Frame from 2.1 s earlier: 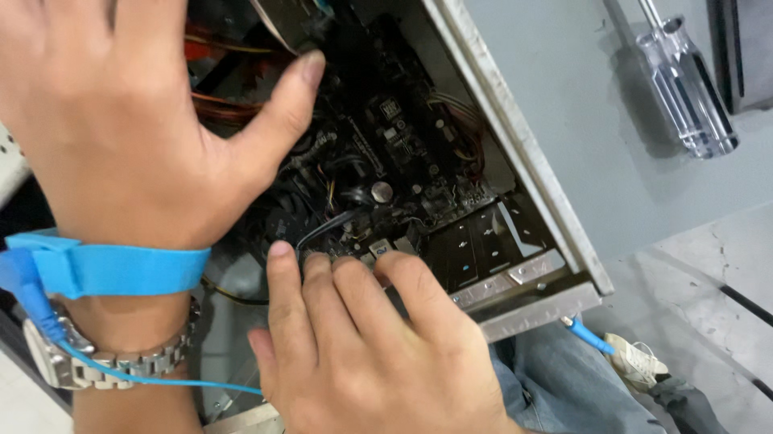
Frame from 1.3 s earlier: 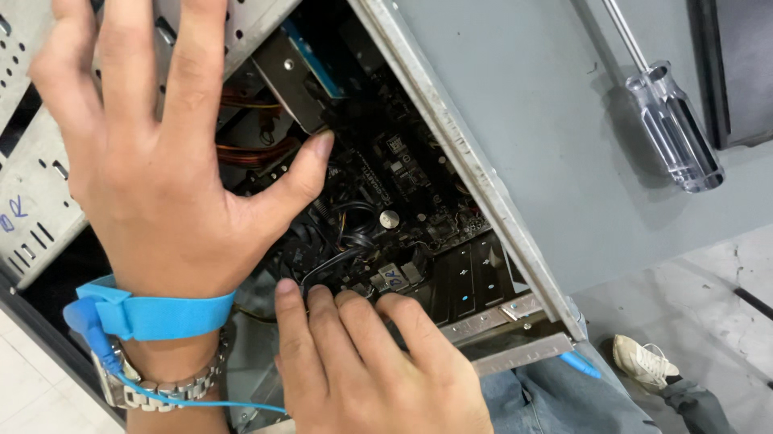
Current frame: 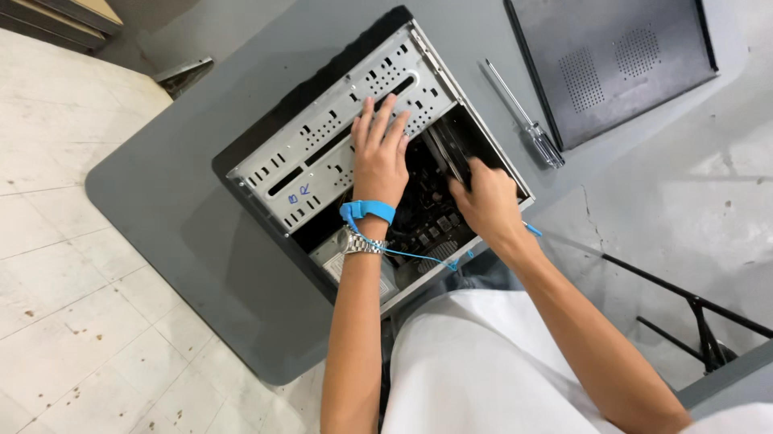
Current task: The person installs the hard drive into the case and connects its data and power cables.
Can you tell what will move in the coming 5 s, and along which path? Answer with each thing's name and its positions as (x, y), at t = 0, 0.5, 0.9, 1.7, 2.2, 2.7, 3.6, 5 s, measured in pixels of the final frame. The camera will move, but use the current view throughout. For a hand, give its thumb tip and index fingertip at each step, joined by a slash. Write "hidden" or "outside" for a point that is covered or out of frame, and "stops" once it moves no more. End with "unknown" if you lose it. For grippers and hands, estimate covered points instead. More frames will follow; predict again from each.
hard drive: (451, 152) (478, 184) (395, 248) (394, 258) (401, 229) (406, 213) (397, 210) (399, 212)
black SATA data cable: hidden hidden (467, 196) (449, 172) (459, 180) (448, 198) (442, 203) (456, 206)
left hand: (405, 140)/(408, 117) (441, 190)/(390, 164) (348, 238)/(367, 228) (339, 254)/(383, 241) (355, 223)/(397, 209) (365, 200)/(397, 203) (360, 200)/(391, 200) (380, 204)/(357, 223)
right hand: (456, 190)/(470, 185) (509, 223)/(506, 195) (506, 202)/(482, 190) (449, 184)/(435, 171) (461, 188)/(446, 175) (457, 204)/(436, 194) (452, 214)/(434, 206) (459, 221)/(456, 207)

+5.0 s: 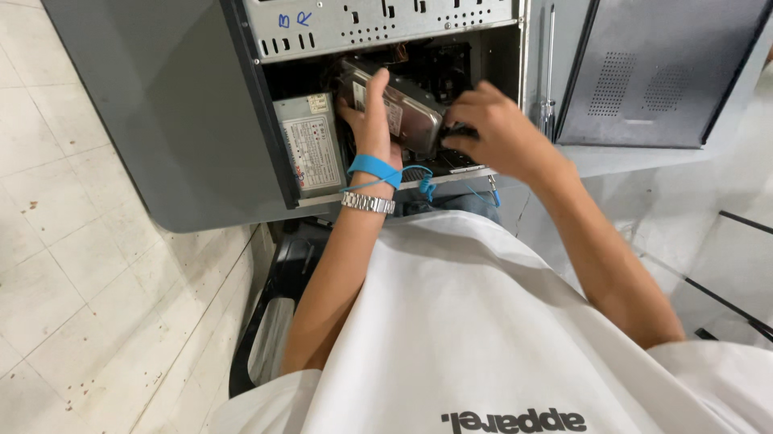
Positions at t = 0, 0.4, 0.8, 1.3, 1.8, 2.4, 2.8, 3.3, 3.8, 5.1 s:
hard drive: (396, 106) (436, 92) (466, 90) (466, 68) (471, 60) (478, 67) (474, 56) (475, 53) (473, 51) (468, 59)
left hand: (385, 80)/(340, 99) (452, 85)/(381, 83) (487, 85)/(428, 60) (502, 95)/(444, 62) (502, 93)/(448, 45) (469, 64)/(432, 63) (485, 71)/(445, 61) (448, 16)/(432, 36) (444, 10)/(435, 30) (445, 12)/(445, 29)
right hand: (446, 150)/(451, 134) (455, 147)/(470, 162) (460, 138)/(477, 159) (469, 118)/(469, 132) (476, 113)/(470, 119) (480, 106)/(477, 108) (472, 88)/(474, 86) (460, 82)/(473, 90) (464, 73)/(493, 65) (459, 105)/(481, 99)

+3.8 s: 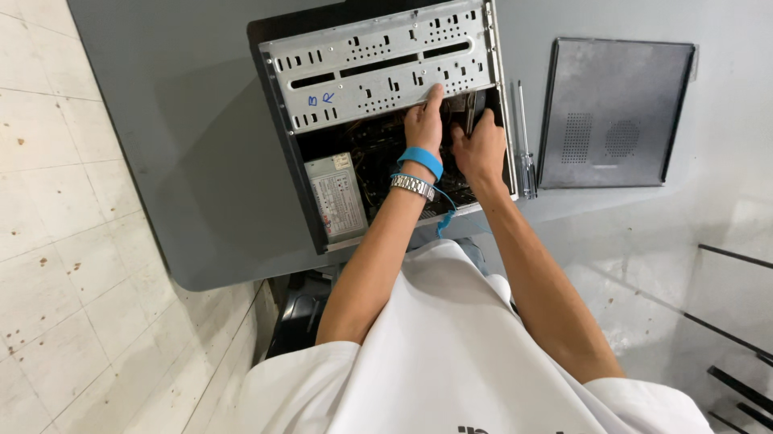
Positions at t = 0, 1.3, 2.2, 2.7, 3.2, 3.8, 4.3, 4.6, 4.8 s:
left hand: (441, 84)/(431, 100) (441, 85)/(440, 98) (440, 90)/(452, 91) (438, 91)/(451, 97) (443, 97)/(434, 102) (461, 119)/(458, 86) (428, 94)/(441, 35) (417, 99)/(433, 41) (419, 101)/(437, 45)
right hand: (457, 131)/(480, 123) (455, 157)/(473, 151) (460, 157)/(479, 149) (457, 150)/(473, 138) (452, 129)/(466, 128) (438, 131)/(458, 107) (451, 120)/(458, 100) (443, 114)/(448, 102) (445, 115)/(441, 110)

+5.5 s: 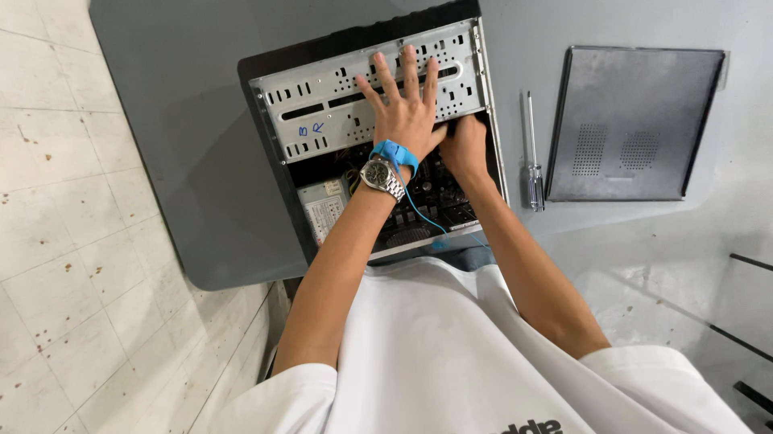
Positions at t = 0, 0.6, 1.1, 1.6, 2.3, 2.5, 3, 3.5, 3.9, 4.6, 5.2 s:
left hand: (452, 138)/(438, 63) (466, 123)/(436, 60) (457, 117)/(440, 64) (420, 93)/(430, 54) (412, 114)/(426, 51) (406, 121)/(426, 57) (408, 125)/(427, 63) (389, 102)/(429, 57) (415, 84)/(430, 58) (425, 78)/(430, 57) (448, 135)/(443, 72)
right hand: (449, 134)/(449, 123) (502, 192)/(495, 186) (461, 161)/(455, 162) (452, 153)/(447, 168) (430, 122)/(433, 118) (433, 148)/(435, 149) (425, 117)/(430, 89) (487, 167)/(498, 134) (483, 110)/(448, 60) (462, 86)/(444, 59) (554, 237)/(554, 232)

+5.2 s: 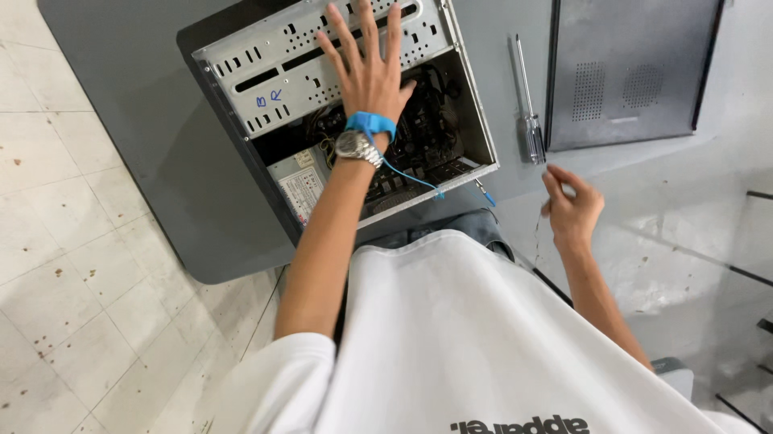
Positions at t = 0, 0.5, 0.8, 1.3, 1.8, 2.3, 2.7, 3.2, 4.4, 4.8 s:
desktop computer case: (341, 101) (341, 101) (341, 101) (350, 108) (353, 104) (345, 118) stops
left hand: (417, 84)/(395, 10) (295, 213)/(247, 194) (294, 223)/(259, 202) (292, 225)/(258, 204) (276, 208)/(253, 190) (271, 211)/(248, 184) (278, 215)/(250, 188) (282, 214)/(248, 186) (334, 294)/(327, 288) (325, 303)/(334, 304)
right hand: (547, 181)/(548, 175) (548, 220)/(540, 236) (494, 151)/(490, 124) (498, 185)/(494, 158) (523, 146)/(522, 174) (420, 119)/(422, 108) (415, 115)/(409, 111) (475, 173)/(484, 186) (558, 206)/(553, 215) (441, 160)/(443, 168)

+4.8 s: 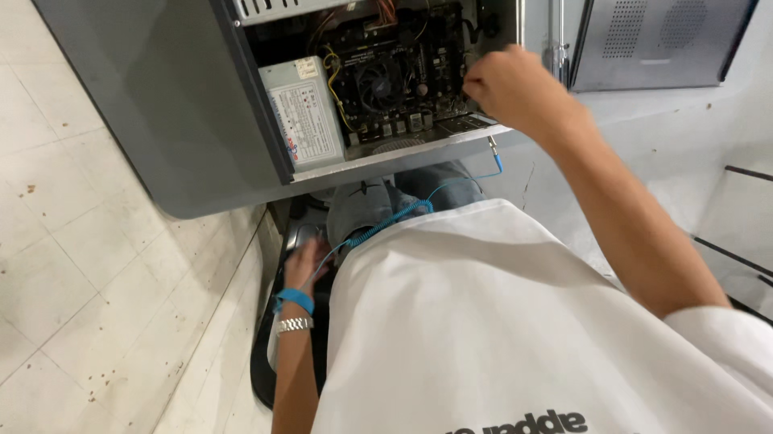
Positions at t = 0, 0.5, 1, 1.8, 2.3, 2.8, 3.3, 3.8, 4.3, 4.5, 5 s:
black vented side panel: (658, 29) (658, 29) (658, 29) outside outside outside (379, 65) (369, 37) (376, 28) (381, 25) (371, 34)
left hand: (315, 246)/(324, 249) (231, 138)/(208, 109) (253, 106)/(227, 73) (230, 245)/(219, 233) (246, 230)/(230, 220) (224, 182)/(219, 161) (292, 168)/(271, 136) (292, 146)/(279, 134) (287, 148)/(251, 113) stops
right hand: (474, 87)/(472, 99) (468, 83)/(455, 68) (570, 64)/(566, 50) (684, 95)/(679, 101) outside outside (379, 200)/(351, 189) (484, 109)/(524, 85) (495, 115)/(528, 85) (516, 119)/(544, 88) (475, 118)/(518, 79)

